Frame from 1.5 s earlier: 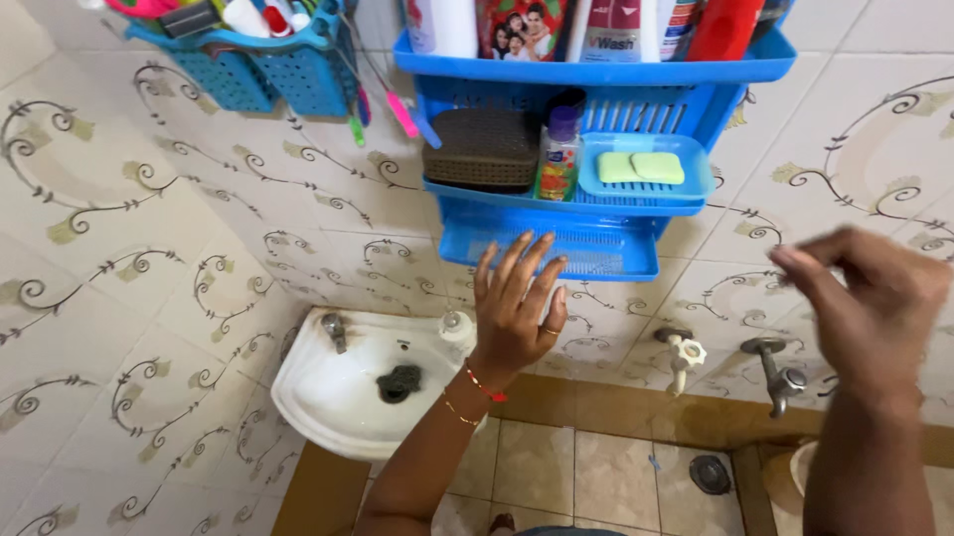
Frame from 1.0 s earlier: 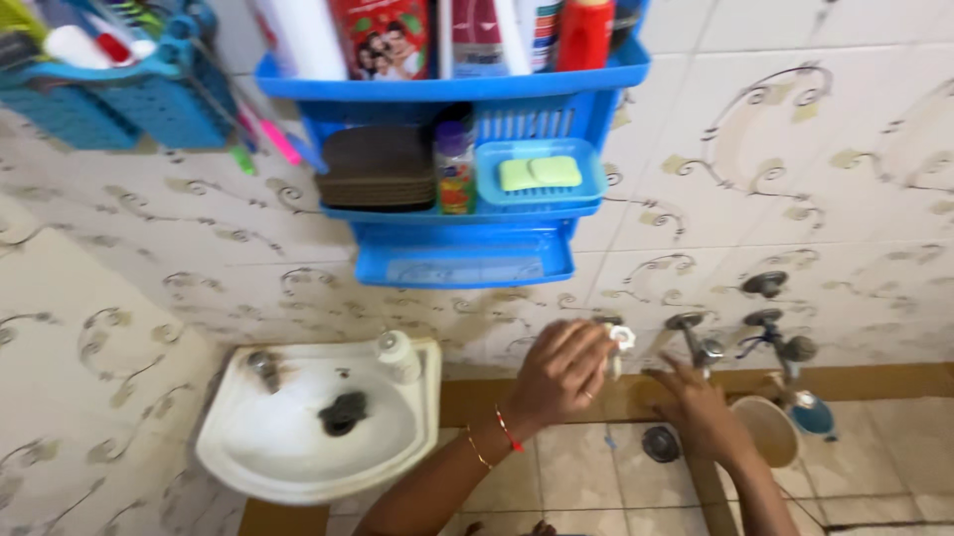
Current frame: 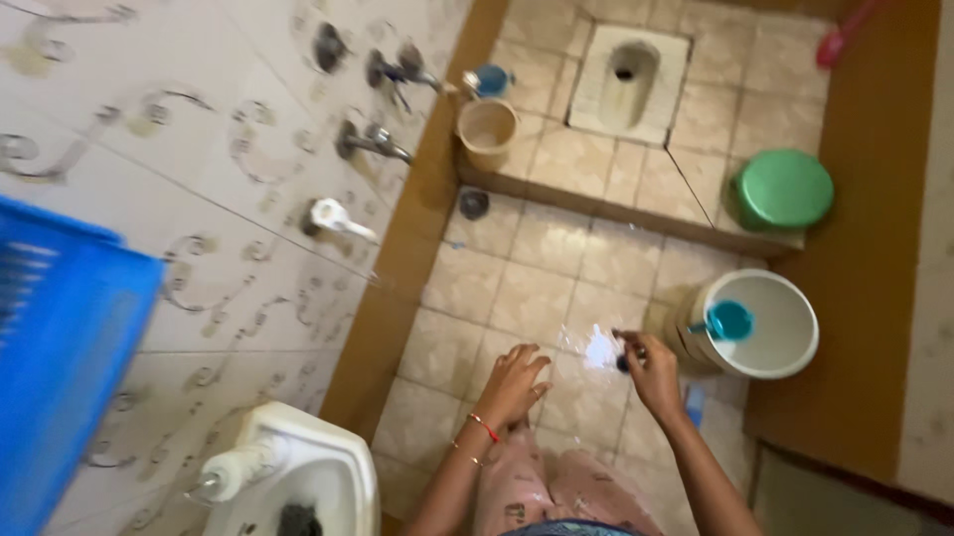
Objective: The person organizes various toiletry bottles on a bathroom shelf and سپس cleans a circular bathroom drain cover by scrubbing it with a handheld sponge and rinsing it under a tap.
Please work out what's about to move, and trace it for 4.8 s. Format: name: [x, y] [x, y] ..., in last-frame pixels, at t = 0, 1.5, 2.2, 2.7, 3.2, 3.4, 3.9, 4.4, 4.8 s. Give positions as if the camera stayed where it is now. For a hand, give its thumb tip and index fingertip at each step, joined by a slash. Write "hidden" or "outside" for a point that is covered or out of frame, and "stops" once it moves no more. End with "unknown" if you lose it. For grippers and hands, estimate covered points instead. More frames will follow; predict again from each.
round black drain cover: [623, 362] [618, 390] [602, 391] [600, 378] [596, 376] [594, 378] [594, 378] [595, 381] [589, 384]
left hand: [546, 386]/[545, 360] [611, 358]/[607, 355] [607, 377]/[608, 382] [606, 367]/[603, 374] [602, 366]/[597, 371] [601, 369]/[596, 374] [600, 367]/[596, 372] [594, 368]/[593, 375] [588, 370]/[586, 378]
right hand: [627, 345]/[622, 334] [610, 402]/[625, 382] [610, 401]/[619, 385] [634, 414]/[636, 407] [654, 414]/[654, 408] [705, 415]/[710, 409] [730, 410]/[731, 407] [614, 380]/[614, 368] [596, 367]/[593, 359]

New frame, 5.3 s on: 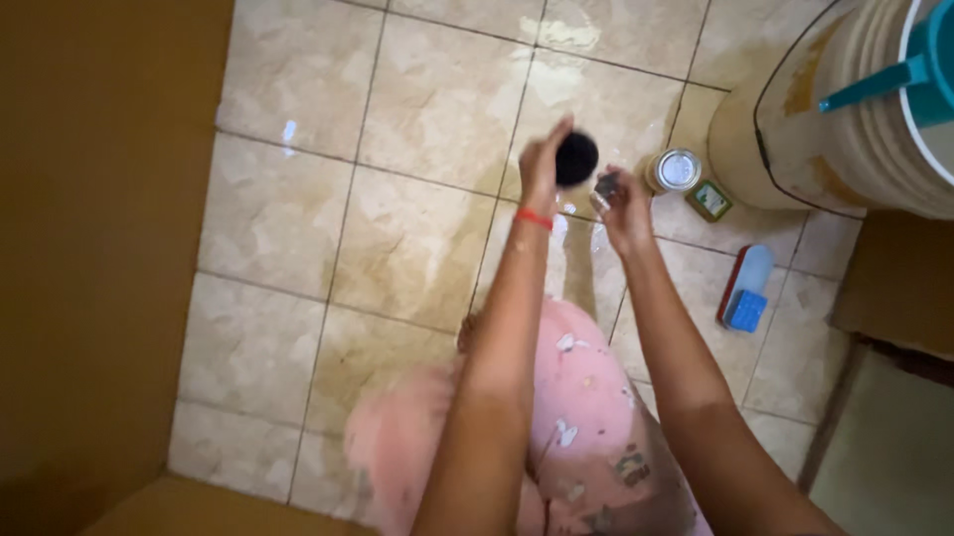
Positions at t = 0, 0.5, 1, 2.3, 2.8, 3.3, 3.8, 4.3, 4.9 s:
round black drain cover: [574, 158] [365, 144] hidden hidden hidden hidden hidden hidden hidden
left hand: [568, 115]/[566, 140] [269, 89]/[349, 79] unknown
right hand: [623, 176]/[611, 170] [491, 162]/[487, 190] unknown

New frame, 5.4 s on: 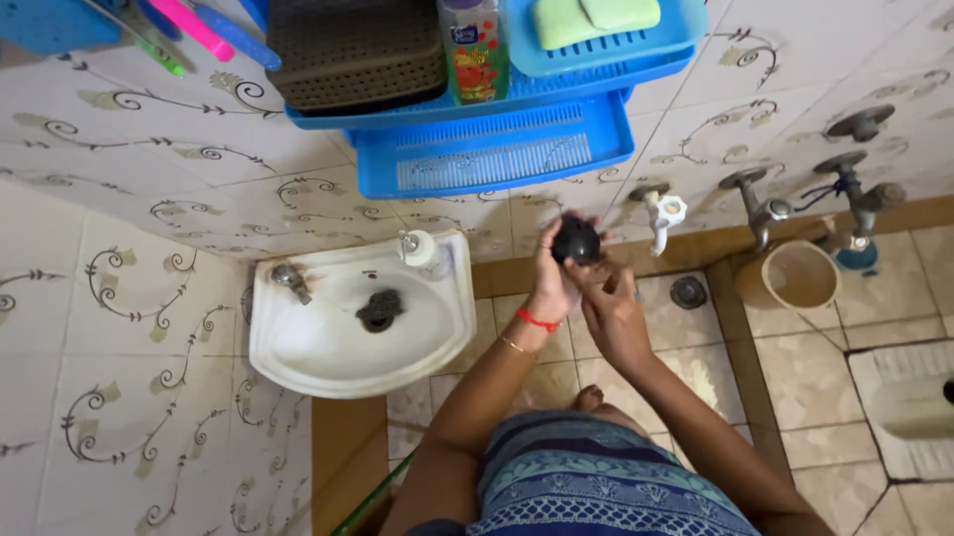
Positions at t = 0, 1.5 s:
left hand: [557, 221]/[576, 217] [586, 268]/[571, 236]
right hand: [588, 300]/[572, 270] [622, 294]/[615, 283]

